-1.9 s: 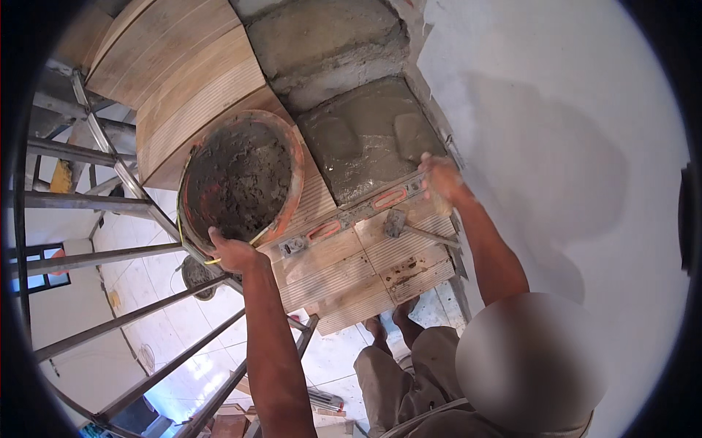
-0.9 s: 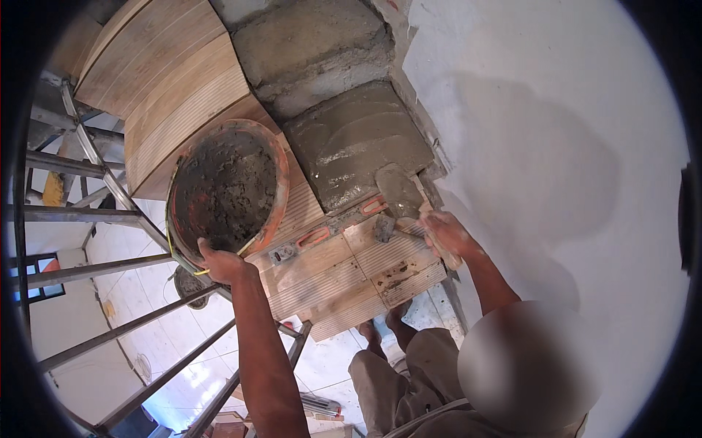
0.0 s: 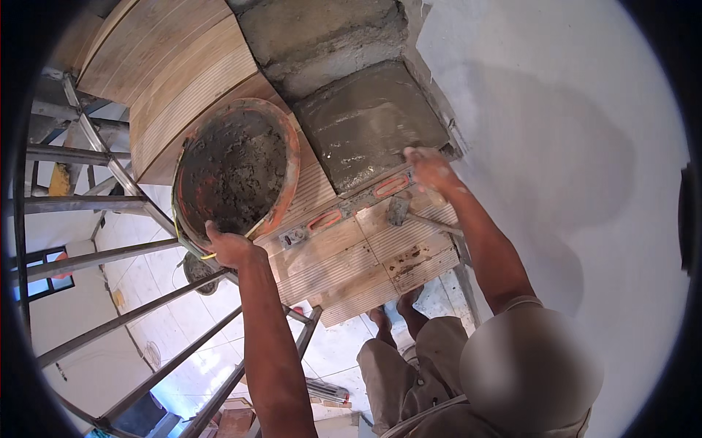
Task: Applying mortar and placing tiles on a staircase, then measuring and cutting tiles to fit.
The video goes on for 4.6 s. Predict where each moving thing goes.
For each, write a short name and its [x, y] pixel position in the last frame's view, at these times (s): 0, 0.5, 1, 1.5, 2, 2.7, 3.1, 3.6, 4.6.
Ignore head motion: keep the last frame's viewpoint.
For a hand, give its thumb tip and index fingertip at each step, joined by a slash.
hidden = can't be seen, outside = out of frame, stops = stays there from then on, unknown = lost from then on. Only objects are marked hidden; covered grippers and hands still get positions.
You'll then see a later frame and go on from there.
wooden-handled trowel: [406, 151] [422, 155] [434, 146] [404, 103] [337, 144] [346, 131] [363, 140] [384, 160] [417, 186]
right hand: [406, 150]/[409, 163] [421, 156]/[424, 174] [434, 141]/[436, 162] [404, 92]/[400, 111] [334, 133]/[344, 150] [346, 121]/[349, 139] [355, 137]/[365, 149] [381, 155]/[379, 171] [423, 193]/[421, 205]

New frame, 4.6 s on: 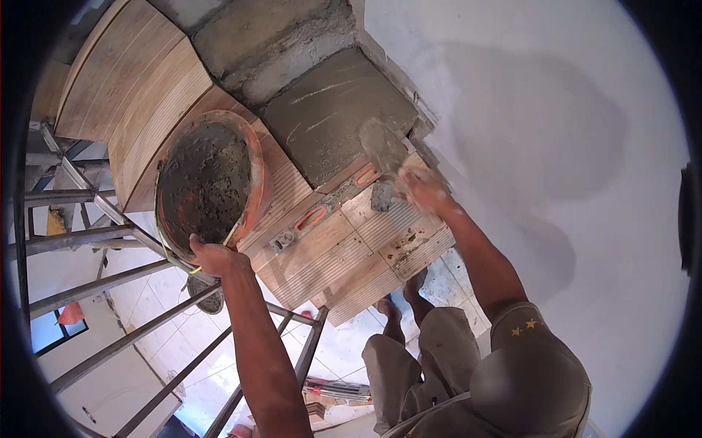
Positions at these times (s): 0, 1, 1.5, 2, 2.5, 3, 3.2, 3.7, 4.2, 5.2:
wooden-handled trowel: [396, 166] [336, 189] [361, 199] [407, 148] [345, 198] [386, 60] [373, 117] [265, 105] [222, 150] [222, 150]
left hand: [193, 234]/[201, 237] [193, 235]/[204, 238] [193, 234]/[199, 235] [191, 237]/[197, 236] [192, 237]/[199, 236] [192, 239]/[197, 239] [191, 232]/[201, 238] [195, 232]/[219, 235] [185, 236]/[219, 235] [427, 338]/[436, 342]
right hand: [402, 172]/[404, 186] [337, 198]/[348, 206] [371, 216]/[376, 213] [406, 153]/[403, 166] [356, 205]/[361, 204] [368, 112]/[376, 93] [367, 135]/[376, 125] [291, 143]/[285, 124] [374, 226]/[379, 214] [449, 378]/[434, 373]

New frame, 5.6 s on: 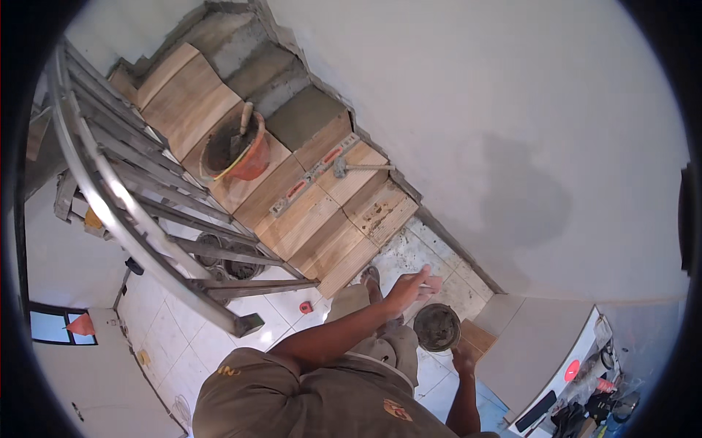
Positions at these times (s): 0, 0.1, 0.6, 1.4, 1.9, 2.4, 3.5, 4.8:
wooden-handled trowel: [242, 131] [242, 131] [242, 131] [242, 131] [242, 131] [244, 135] [352, 134] [313, 167]
left hand: [426, 270]/[436, 282] [445, 289]/[450, 292] [428, 317]/[430, 306] [152, 278]/[153, 276] [163, 253]/[117, 263] [173, 275]/[152, 282] [165, 213]/[158, 206] [153, 271]/[140, 272]
right hand: [448, 343]/[453, 340] [456, 353]/[457, 354] [484, 403]/[471, 367] [400, 336]/[410, 336] [284, 146]/[290, 143] [243, 138]/[246, 135] [345, 141]/[357, 139] [314, 177]/[322, 178]

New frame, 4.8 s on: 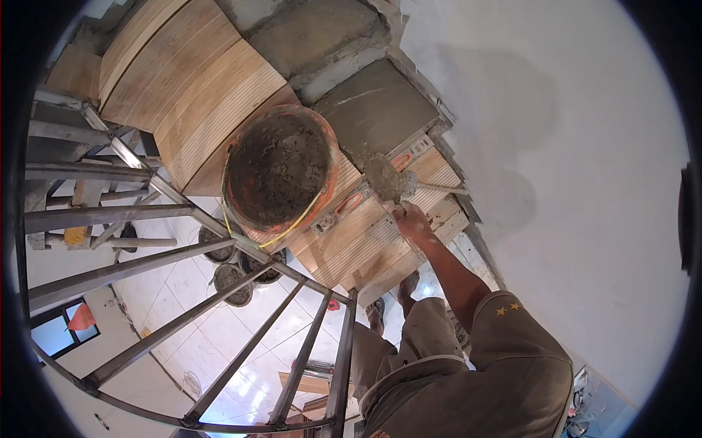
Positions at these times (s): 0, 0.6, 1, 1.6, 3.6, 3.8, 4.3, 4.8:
wooden-handled trowel: [392, 195] [394, 193] [340, 189] [425, 172] [306, 172] [301, 167] [295, 177] [295, 177]
left hand: outside outside outside [297, 437]/outside outside outside outside outside/[241, 431]
right hand: [393, 211]/[399, 209] [397, 206]/[397, 210] [355, 205]/[362, 193] [414, 176]/[415, 177] [332, 205]/[335, 186] [326, 193]/[326, 175] [312, 168]/[312, 157] [471, 316]/[473, 323]

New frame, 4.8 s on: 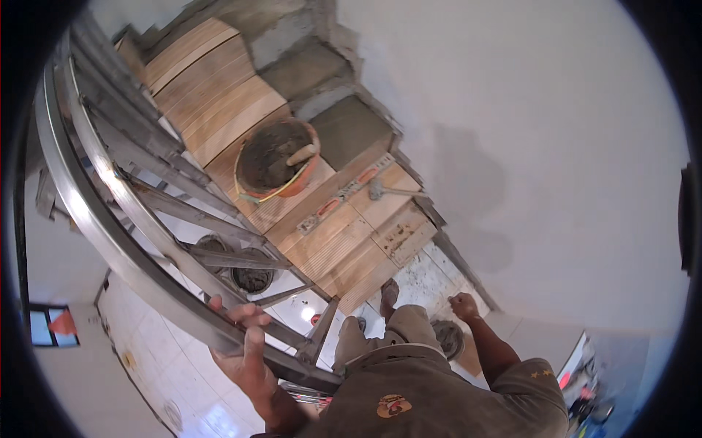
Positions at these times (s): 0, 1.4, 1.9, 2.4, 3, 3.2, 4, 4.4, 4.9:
left hand: [257, 328]/[215, 301] [252, 308]/[247, 290] [362, 334]/[360, 328] [338, 349]/[334, 340] [326, 340]/[323, 335] [336, 353]/[335, 348] [323, 390]/[321, 379] [311, 377]/[304, 367] [332, 354]/[325, 346]
right hand: [446, 296]/[450, 305] [361, 421]/[359, 421] [344, 435]/[338, 434] [330, 423]/[325, 424] [326, 422]/[318, 420] [313, 425]/[307, 422] [303, 437]/[299, 436] outside [381, 433]/[378, 434]

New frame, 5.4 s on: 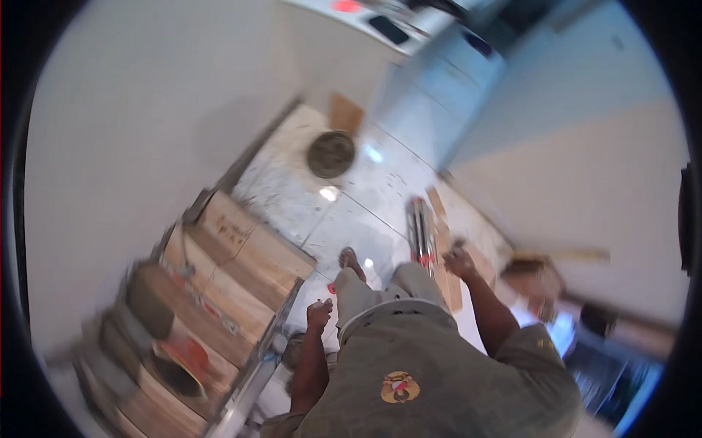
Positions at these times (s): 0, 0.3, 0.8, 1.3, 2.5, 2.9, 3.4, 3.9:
small red tape measure: [331, 288] [331, 288] [331, 288] [331, 288] [331, 288] [331, 288] [333, 284] [348, 259]
left hand: [336, 297]/[336, 304] [328, 303]/[325, 307] [364, 289]/[361, 289] [382, 298]/[377, 306] [363, 245]/[362, 250] [416, 284]/[414, 288] [341, 283]/[336, 295] [364, 255]/[359, 270]
right hand: [450, 263]/[453, 261] [446, 293]/[447, 298] [470, 295]/[467, 301] [469, 304]/[467, 308] [449, 173]/[452, 175] [450, 199]/[453, 196] [373, 197]/[374, 197] [376, 193]/[377, 194]

